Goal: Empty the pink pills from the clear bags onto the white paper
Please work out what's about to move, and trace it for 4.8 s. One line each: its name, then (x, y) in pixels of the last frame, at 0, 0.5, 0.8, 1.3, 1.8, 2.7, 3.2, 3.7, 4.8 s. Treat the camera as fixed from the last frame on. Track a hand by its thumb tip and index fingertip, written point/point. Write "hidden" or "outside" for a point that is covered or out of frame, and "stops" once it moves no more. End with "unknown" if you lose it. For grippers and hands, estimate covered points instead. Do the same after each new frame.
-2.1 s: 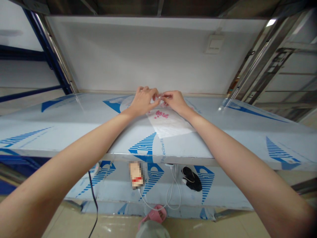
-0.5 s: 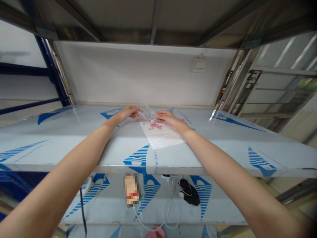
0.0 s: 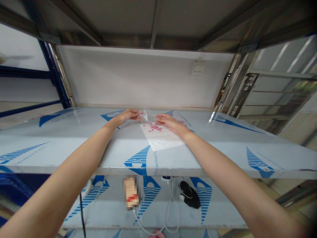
left hand: (142, 115)/(143, 115) (142, 112)/(139, 114) (143, 113)/(140, 115) (142, 114)/(138, 117) (146, 120)/(145, 123) (146, 121)/(147, 124) (150, 122)/(145, 128) (148, 123)/(146, 127) (147, 119)/(147, 122)

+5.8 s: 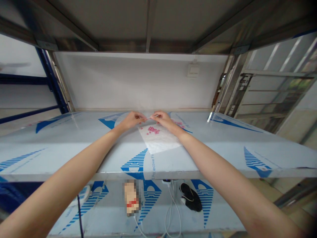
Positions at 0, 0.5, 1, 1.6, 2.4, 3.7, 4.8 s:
small clear zip bag: (148, 114) (147, 114) (148, 113) (122, 120) (127, 121) hidden hidden
small clear zip bag: hidden hidden hidden hidden (168, 114) (146, 119) (148, 119)
left hand: (147, 120)/(147, 121) (148, 121)/(147, 123) (148, 120)/(147, 122) (117, 120)/(114, 121) (125, 114)/(125, 111) (140, 117)/(138, 119) (145, 118)/(144, 121)
right hand: (150, 118)/(151, 117) (149, 119)/(151, 119) (149, 118)/(149, 119) (159, 125)/(157, 121) (170, 109)/(167, 108) (149, 120)/(146, 119) (149, 117)/(145, 120)

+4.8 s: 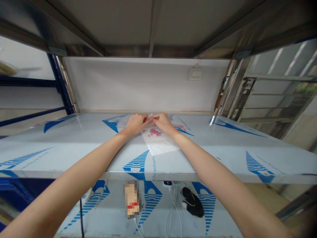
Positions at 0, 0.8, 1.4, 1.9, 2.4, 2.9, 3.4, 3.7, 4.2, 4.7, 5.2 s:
left hand: (147, 120)/(146, 123) (148, 119)/(146, 122) (144, 116)/(143, 118) (151, 120)/(148, 122) (145, 114)/(147, 119) (143, 116)/(141, 118) (143, 114)/(143, 117) (144, 114)/(144, 119) (147, 124)/(147, 126) (148, 122)/(148, 125) (145, 123)/(146, 126)
right hand: (151, 120)/(147, 122) (152, 119)/(149, 120) (155, 117)/(152, 118) (154, 119)/(151, 114) (154, 116)/(150, 111) (154, 122)/(153, 117) (156, 126)/(155, 127) (156, 126)/(154, 126) (157, 126)/(155, 126) (156, 124)/(154, 124) (154, 124)/(153, 125)

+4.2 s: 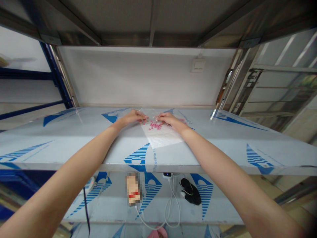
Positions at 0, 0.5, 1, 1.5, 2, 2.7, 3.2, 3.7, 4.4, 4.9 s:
small clear zip bag: (151, 116) (150, 114) (148, 112) (149, 113) (149, 113) (151, 113) (151, 109) (151, 106) (150, 103) (149, 103)
right hand: (157, 120)/(156, 120) (156, 117)/(155, 118) (155, 118)/(153, 118) (154, 118)/(152, 118) (155, 117)/(153, 118) (155, 117)/(153, 118) (155, 115)/(153, 116) (154, 112)/(153, 114) stops

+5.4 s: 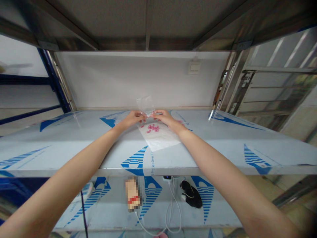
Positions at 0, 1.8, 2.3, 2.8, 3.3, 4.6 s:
small clear zip bag: (146, 106) (130, 117) (126, 120) stops
small clear zip bag: hidden hidden (159, 119) (158, 118) (152, 117) (147, 119)
left hand: (147, 118)/(146, 120) (127, 118)/(130, 109) (121, 116)/(128, 112) (133, 121)/(133, 118) (150, 116)/(148, 123) (147, 116)/(145, 120)
right hand: (150, 116)/(151, 115) (154, 121)/(152, 115) (158, 122)/(155, 120) (158, 118)/(157, 119) (150, 114)/(147, 115) (148, 117)/(147, 117)

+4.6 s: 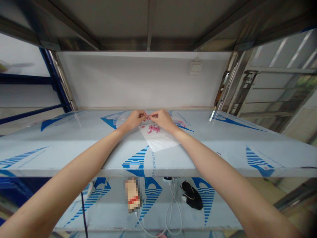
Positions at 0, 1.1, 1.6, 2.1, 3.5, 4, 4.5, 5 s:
left hand: (148, 116)/(145, 121) (148, 118)/(145, 122) (141, 114)/(140, 113) (140, 115)/(138, 117) (140, 116)/(140, 113) (140, 115)/(140, 115) (142, 121)/(144, 118) (145, 120)/(144, 121)

